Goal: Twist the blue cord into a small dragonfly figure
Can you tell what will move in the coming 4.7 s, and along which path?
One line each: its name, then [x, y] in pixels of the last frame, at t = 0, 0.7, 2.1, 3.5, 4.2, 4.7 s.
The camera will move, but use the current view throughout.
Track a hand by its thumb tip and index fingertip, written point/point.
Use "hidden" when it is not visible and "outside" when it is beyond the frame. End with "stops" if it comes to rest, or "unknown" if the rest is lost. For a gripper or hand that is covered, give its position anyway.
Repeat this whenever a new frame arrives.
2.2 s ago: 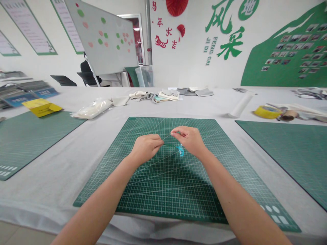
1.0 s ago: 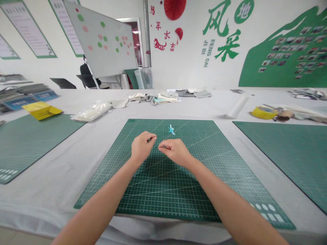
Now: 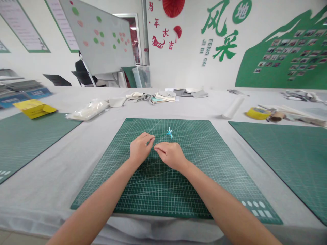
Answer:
blue cord ornament with green stem: [169, 133] [168, 134] hidden [164, 125] [168, 133] [174, 150]
left hand: [153, 139]/[155, 139] [153, 139]/[155, 139] [154, 141]/[156, 142] [152, 136]/[153, 136] [151, 138]/[154, 139] [157, 145]/[158, 149]
right hand: [156, 149]/[154, 151] [157, 149]/[155, 152] [163, 141]/[161, 142] [163, 146]/[163, 147] [162, 144]/[159, 147] [168, 136]/[166, 138]

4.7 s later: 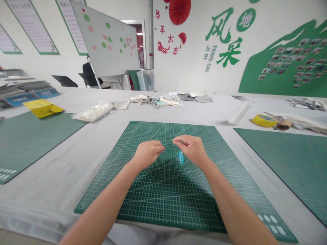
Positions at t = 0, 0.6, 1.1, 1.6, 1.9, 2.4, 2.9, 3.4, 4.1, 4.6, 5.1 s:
blue cord ornament with green stem: [180, 156] [184, 147] [167, 128] [173, 139] [174, 139] [188, 160] [175, 133] [165, 125] [155, 120] [162, 124] [166, 126]
left hand: [163, 150]/[164, 154] [165, 148]/[167, 151] [157, 139]/[157, 139] [156, 142]/[158, 143] [157, 144]/[158, 146] [167, 155]/[170, 158] [162, 144]/[165, 142] [157, 139]/[157, 137] [150, 135]/[151, 133] [156, 138]/[156, 137] [159, 140]/[159, 139]
right hand: [175, 142]/[172, 143] [173, 145]/[174, 146] [167, 151]/[165, 154] [166, 152]/[164, 156] [171, 146]/[168, 148] [176, 141]/[177, 142] [173, 146]/[173, 147] [189, 136]/[190, 136] [226, 129]/[226, 126] [181, 136]/[179, 130] [163, 149]/[162, 138]

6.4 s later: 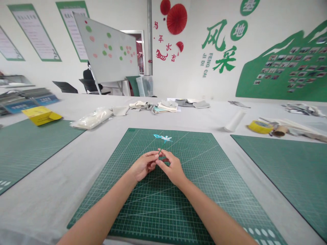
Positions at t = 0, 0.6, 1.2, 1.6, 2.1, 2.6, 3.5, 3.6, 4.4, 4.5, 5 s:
blue cord ornament with green stem: [163, 140] [162, 136] [168, 131] [177, 138] [176, 137] [177, 139] [170, 132] [170, 131] [177, 141] [178, 144] [175, 154]
left hand: [159, 156]/[160, 154] [160, 152]/[160, 151] [168, 147]/[168, 145] [172, 151]/[172, 149] [172, 151]/[173, 150] [171, 151]/[171, 150] [167, 147]/[167, 144] [166, 147]/[166, 144] [164, 148]/[166, 147] [163, 148]/[166, 148] [160, 147]/[165, 148]
right hand: [158, 161]/[157, 151] [162, 154]/[161, 150] [173, 147]/[169, 145] [191, 140]/[178, 148] [182, 143]/[177, 145] [185, 142]/[181, 149] [193, 138]/[193, 135] [189, 139]/[187, 138] [171, 153]/[170, 157] [172, 152]/[171, 157] [176, 148]/[173, 149]

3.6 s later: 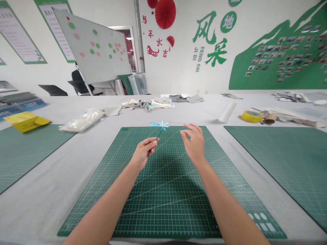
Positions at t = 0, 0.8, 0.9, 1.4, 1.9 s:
blue cord ornament with green stem: [161, 127] [169, 136] [170, 138] [168, 149] [177, 164]
left hand: [158, 142]/[158, 140] [156, 144]/[158, 143] [155, 144]/[158, 144] [152, 144]/[157, 144] [162, 151]/[166, 154]
right hand: [180, 133]/[178, 132] [163, 149]/[163, 153] [163, 148]/[164, 152] [167, 143]/[165, 144] [174, 137]/[173, 139]

